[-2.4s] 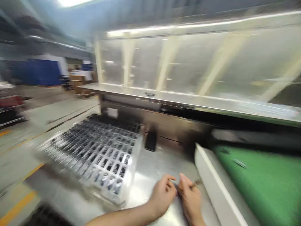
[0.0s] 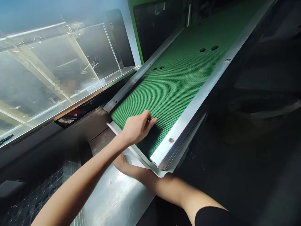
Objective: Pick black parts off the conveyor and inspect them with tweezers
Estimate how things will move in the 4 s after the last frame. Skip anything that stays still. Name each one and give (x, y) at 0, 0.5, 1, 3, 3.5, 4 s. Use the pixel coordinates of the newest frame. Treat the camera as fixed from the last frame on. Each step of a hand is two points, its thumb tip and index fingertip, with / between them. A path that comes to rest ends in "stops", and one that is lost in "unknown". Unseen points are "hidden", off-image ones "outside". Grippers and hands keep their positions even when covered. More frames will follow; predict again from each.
white plastic catch tray: (139, 156) (139, 156) (139, 156) (143, 168) stops
left hand: (155, 120)/(148, 122) (153, 126)/(150, 128) (94, 142)/(97, 144) (135, 152)/(133, 148) (133, 149)/(134, 149) (123, 149)/(123, 147)

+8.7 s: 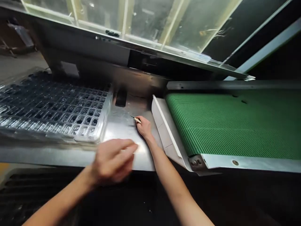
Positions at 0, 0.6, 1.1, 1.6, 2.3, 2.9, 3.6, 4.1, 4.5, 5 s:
slim metal hand tool (tweezers or trimming blade): (136, 119) (130, 120) (131, 119) (141, 113) (147, 114) (144, 114) (154, 115) (136, 127) (138, 126) (141, 125)
white plastic catch tray: (168, 135) (173, 137) (173, 135) (174, 136) (174, 136) (175, 135) (169, 133) stops
left hand: (143, 157)/(151, 149) (183, 171)/(174, 154) (183, 169)/(176, 153) (155, 130)/(156, 125) (168, 150)/(179, 146) (183, 163)/(180, 162) (152, 133)/(152, 132) (132, 115)/(136, 123) (134, 116)/(137, 123) (135, 118)/(135, 122)
right hand: (138, 122)/(135, 118) (135, 121)/(131, 120) (135, 121)/(132, 120) (140, 114)/(138, 113) (146, 111)/(143, 110) (143, 112)/(142, 111) (150, 113)/(146, 113) (134, 121)/(132, 119) unknown

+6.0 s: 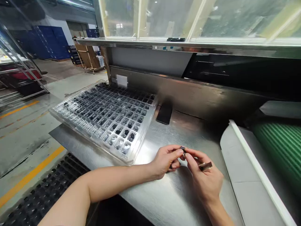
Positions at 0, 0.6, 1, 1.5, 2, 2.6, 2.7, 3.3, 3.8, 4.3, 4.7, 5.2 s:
slim metal hand tool (tweezers or trimming blade): (205, 166) (198, 157) (202, 157) (188, 147) (190, 157) (190, 158) (190, 157) (190, 157) (191, 156) (198, 154) (200, 155) (197, 154)
small black plastic part: (182, 150) (183, 150) (184, 151) (181, 144) (182, 146) (182, 145) (182, 146) (182, 146) (182, 146) (182, 147) (184, 151) (183, 151)
small black plastic part: (171, 167) (171, 165) (171, 164) (170, 160) (170, 161) (170, 162) (169, 162) (169, 162) (169, 161) (169, 162) (171, 164) (171, 164)
left hand: (186, 149)/(185, 150) (189, 152)/(186, 151) (189, 153)/(185, 150) (184, 144)/(180, 142) (184, 146)/(181, 144) (184, 146)/(181, 144) (184, 146)/(181, 144) (184, 146)/(181, 144) (184, 145)/(182, 144) (186, 147)/(184, 146) (187, 150)/(186, 150) (188, 150)/(185, 150)
right hand: (185, 151)/(185, 149) (188, 150)/(186, 148) (191, 149)/(187, 146) (192, 151)/(186, 153) (186, 152)/(190, 165) (186, 153)/(191, 166) (187, 153)/(192, 166) (186, 153)/(191, 165) (187, 153)/(191, 165) (192, 151)/(190, 159) (191, 150)/(187, 157) (186, 152)/(184, 158)

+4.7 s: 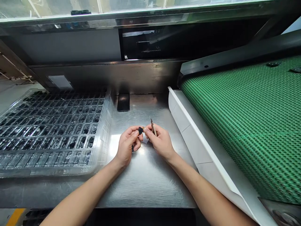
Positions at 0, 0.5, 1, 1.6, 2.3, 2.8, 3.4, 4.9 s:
slim metal hand tool (tweezers or trimming blade): (153, 127) (151, 128) (155, 125) (137, 148) (152, 138) (149, 140) (148, 135) (144, 129)
small black plastic part: (141, 131) (140, 131) (140, 131) (131, 130) (136, 136) hidden hidden hidden
small black plastic part: (133, 149) (133, 149) (133, 149) (131, 146) (141, 130) (140, 131) (141, 132) (137, 128)
left hand: (140, 129)/(143, 129) (141, 129)/(142, 129) (140, 129)/(141, 130) (131, 128)/(132, 130) (135, 130)/(141, 130) (141, 130)/(144, 129) (140, 130)/(142, 132) (138, 128)/(137, 125)
right hand: (145, 128)/(147, 134) (143, 131)/(144, 136) (148, 127)/(147, 130) (133, 149)/(130, 143) (146, 135)/(143, 132) (146, 136)/(141, 132) (142, 134)/(141, 127) (146, 130)/(141, 122)

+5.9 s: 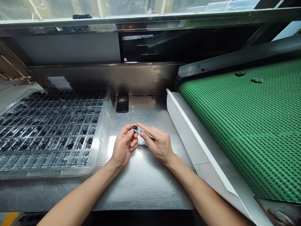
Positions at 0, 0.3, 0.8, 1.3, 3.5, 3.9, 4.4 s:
left hand: (135, 129)/(136, 126) (135, 129)/(136, 126) (135, 129)/(136, 126) (135, 129)/(136, 126) outside outside outside

